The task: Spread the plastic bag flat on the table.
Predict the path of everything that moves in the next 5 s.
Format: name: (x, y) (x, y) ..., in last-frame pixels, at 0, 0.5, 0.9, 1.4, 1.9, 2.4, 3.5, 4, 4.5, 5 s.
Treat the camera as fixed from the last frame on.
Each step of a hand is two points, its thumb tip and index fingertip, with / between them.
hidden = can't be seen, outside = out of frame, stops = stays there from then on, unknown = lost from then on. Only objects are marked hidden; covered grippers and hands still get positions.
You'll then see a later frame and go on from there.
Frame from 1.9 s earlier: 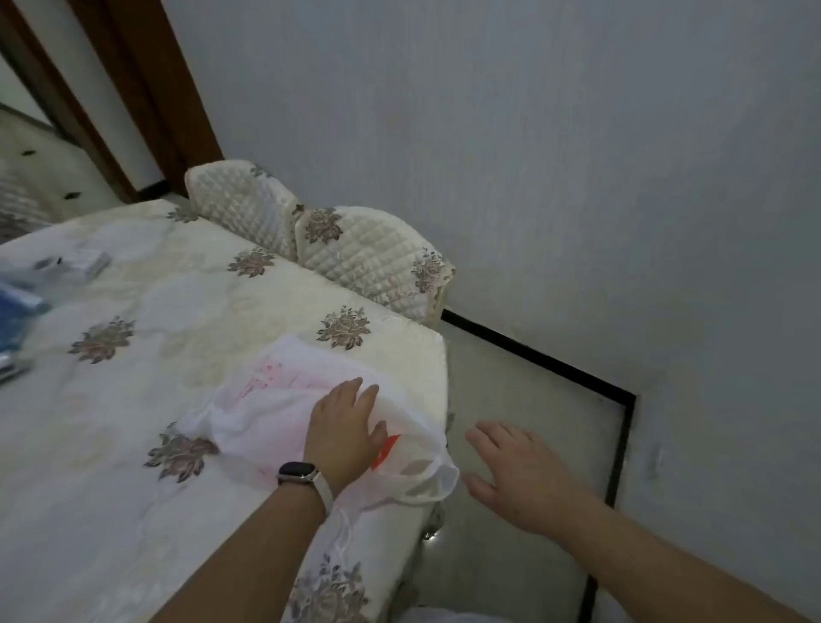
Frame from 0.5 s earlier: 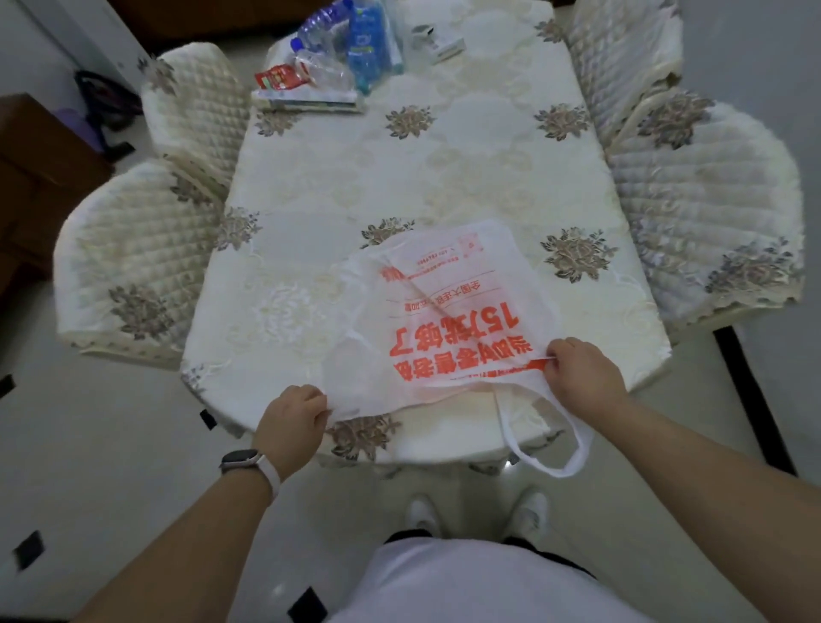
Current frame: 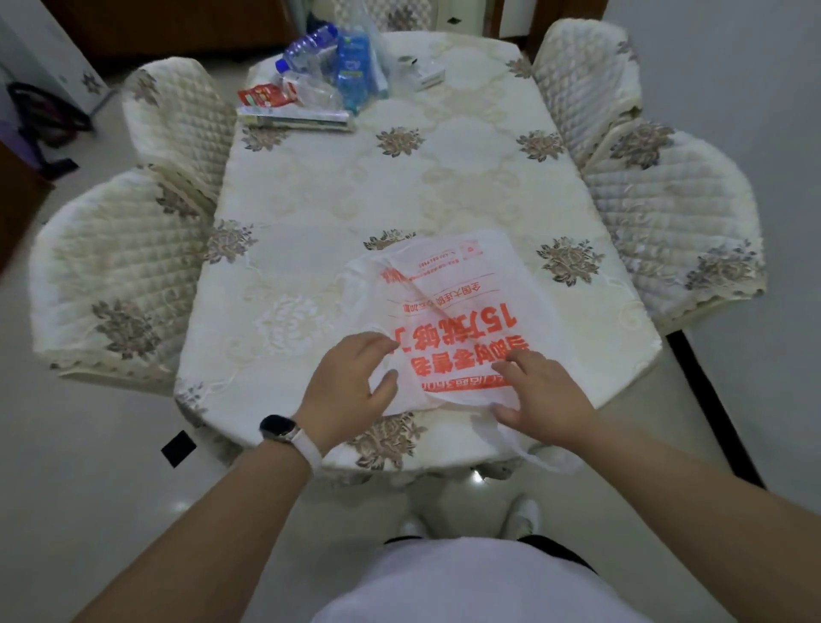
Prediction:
white plastic bag with red print: (449, 328) (442, 327) (426, 344) (452, 356) (478, 315) (500, 292) (504, 279) (505, 280) (510, 285) (473, 291)
left hand: (392, 370)/(393, 343) (405, 390)/(397, 381) (343, 379)/(337, 347) (402, 315)/(411, 316) (421, 268)/(421, 270) (408, 236)/(412, 239) (454, 207)/(450, 212) (457, 201)/(463, 187) (461, 277)/(451, 236) (390, 349)/(370, 319)
right hand: (494, 408)/(500, 369) (491, 366)/(497, 368) (483, 317)/(481, 308) (492, 332)/(500, 286) (560, 272)/(544, 256) (579, 245)/(571, 238) (610, 238)/(602, 250) (575, 289)/(576, 299) (567, 297)/(559, 279) (492, 335)/(480, 310)

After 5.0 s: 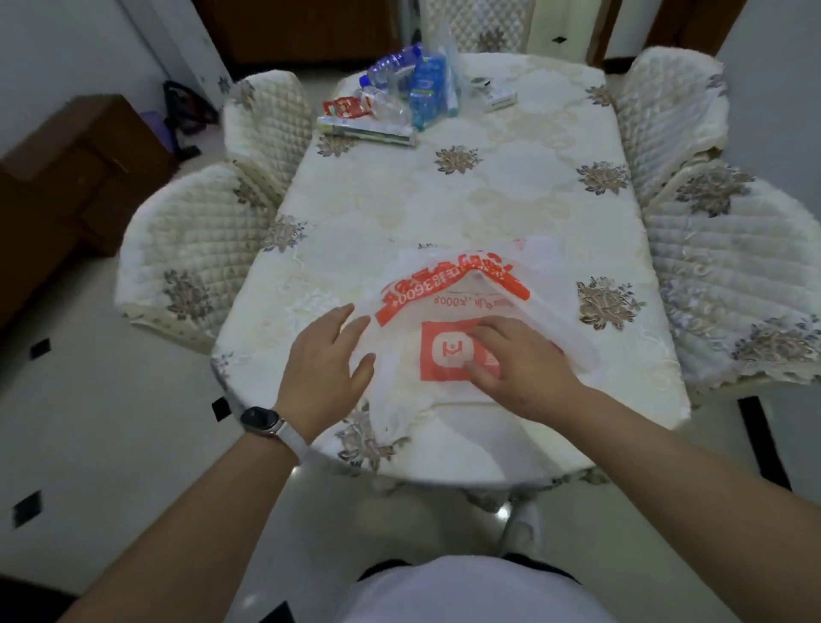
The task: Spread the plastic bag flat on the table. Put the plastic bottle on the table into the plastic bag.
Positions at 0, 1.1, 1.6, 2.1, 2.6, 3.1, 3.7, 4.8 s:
left hand: (370, 355)/(362, 323) outside outside outside outside/(1, 160) (71, 79)/(78, 72) (185, 47)/(195, 42) (317, 19)/(331, 20)
right hand: (469, 361)/(469, 334) (55, 360)/(72, 336) outside outside/(5, 207) (26, 164)/(50, 156) (108, 81)/(127, 77) (206, 55)/(227, 56) (324, 38)/(339, 51)

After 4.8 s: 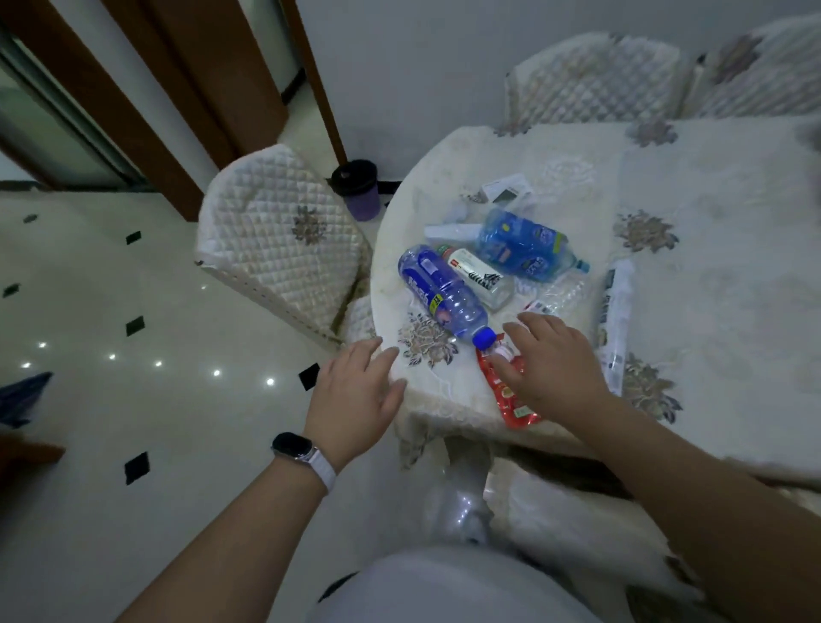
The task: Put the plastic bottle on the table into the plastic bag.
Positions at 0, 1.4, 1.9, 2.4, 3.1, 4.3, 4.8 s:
bottle with dark blue label and cap: (443, 293) (439, 288) (428, 288) (416, 272) (421, 519) outside hidden
clear water bottle with red and white label: (554, 299) (544, 313) (540, 320) (488, 336) outside hidden hidden
left hand: (398, 383)/(388, 360) (455, 269)/(434, 282) (441, 285)/(435, 273) (430, 264)/(437, 248) (423, 538)/(454, 520) unknown
right hand: (498, 356)/(512, 337) (522, 297)/(572, 305) (523, 301)/(564, 309) (473, 313)/(514, 318) outside unknown

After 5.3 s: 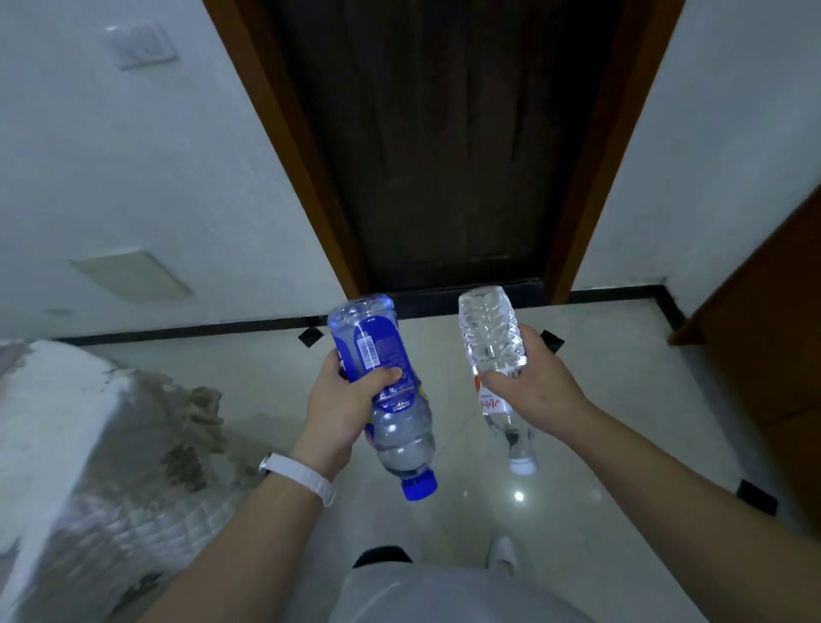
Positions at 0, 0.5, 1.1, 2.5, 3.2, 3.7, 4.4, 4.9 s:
bottle with dark blue label and cap: (384, 389) (305, 307) (220, 235) outside outside outside outside outside
clear water bottle with red and white label: (499, 375) (382, 271) (280, 204) (17, 221) outside outside outside outside
left hand: (400, 375)/(376, 351) (308, 287)/(292, 280) (218, 213)/(208, 218) outside outside outside outside outside
right hand: (481, 370)/(494, 335) (366, 271)/(373, 243) (266, 204)/(268, 186) (2, 223)/outside outside outside outside outside

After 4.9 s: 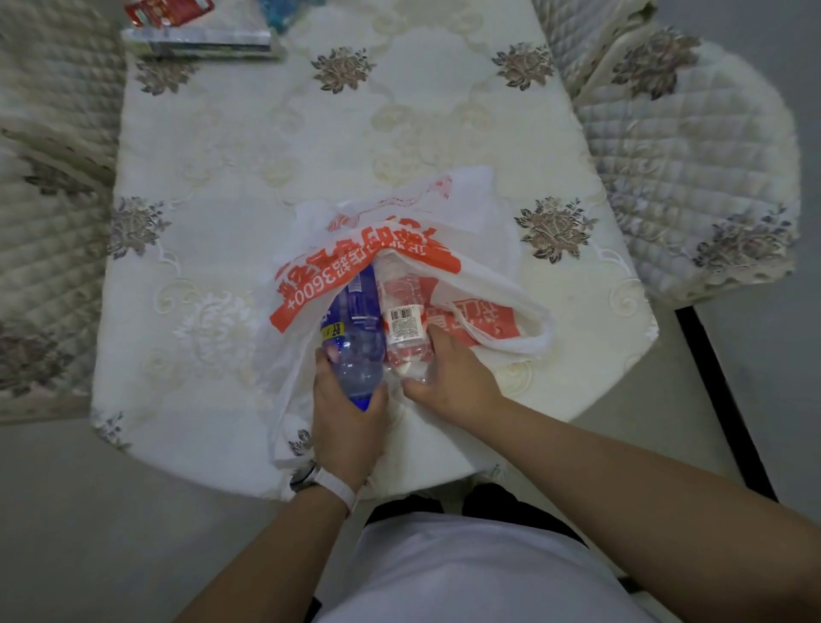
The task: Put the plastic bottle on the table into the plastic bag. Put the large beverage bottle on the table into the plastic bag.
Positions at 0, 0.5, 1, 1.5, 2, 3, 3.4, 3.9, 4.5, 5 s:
bottle with dark blue label and cap: (357, 328) (330, 310) (326, 317) (334, 332) (334, 332) hidden hidden hidden hidden hidden
clear water bottle with red and white label: (405, 321) (381, 293) (375, 294) (379, 303) (379, 303) hidden hidden hidden hidden hidden
left hand: (387, 375)/(333, 340) (345, 341)/(324, 335) (339, 377)/(329, 352) (282, 431)/(257, 400) outside outside outside outside outside outside
right hand: (400, 378)/(422, 326) (374, 327)/(405, 282) (379, 341)/(390, 305) (320, 412)/(316, 374) (64, 519)/(68, 469) outside outside outside outside outside

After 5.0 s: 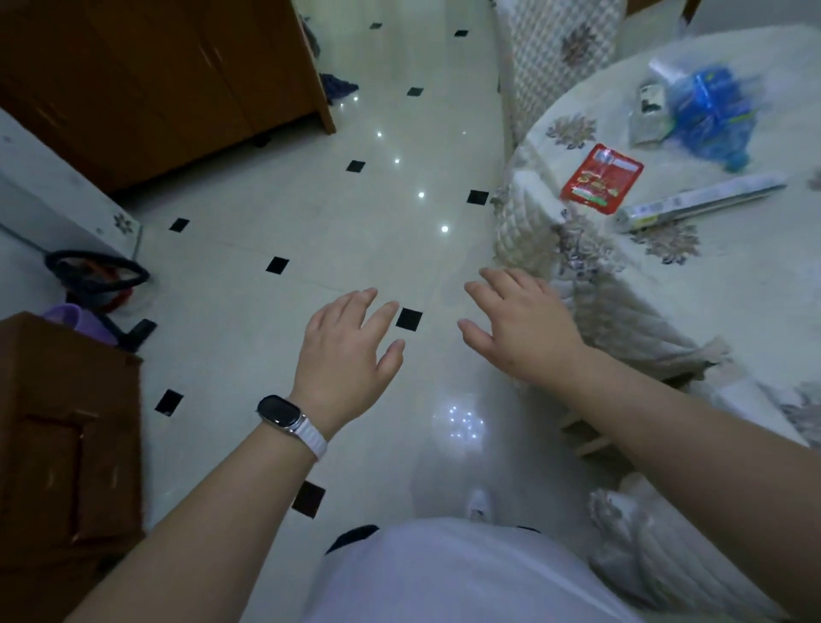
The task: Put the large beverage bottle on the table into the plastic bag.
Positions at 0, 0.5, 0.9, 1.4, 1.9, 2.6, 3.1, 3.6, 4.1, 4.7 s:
large light blue beverage bottle: (712, 116) (712, 116) (712, 116) (712, 116) (712, 116) (712, 116) (723, 122) (753, 100) (719, 34) (598, 98)
clear bottle with white label and green neck band: (650, 112) (650, 112) (650, 112) (650, 112) (650, 112) (650, 112) (648, 106) (642, 112) (617, 104) (524, 133)
left hand: (392, 342)/(384, 309) (415, 214)/(415, 193) (410, 127)/(418, 112) (482, 92)/(491, 82) (584, 56)/(599, 49) (704, 56)/(729, 60) (696, 117)/(765, 107) (721, 90)/(779, 87) (689, 50)/(743, 9) (572, 99)/(632, 80)
right hand: (468, 324)/(479, 296) (475, 219)/(493, 207) (452, 139)/(475, 128) (524, 116)/(545, 115) (616, 91)/(639, 96) (639, 95)/(675, 103) (629, 109)/(663, 118) (623, 105)/(648, 127) (600, 94)/(594, 111) (518, 125)/(511, 136)

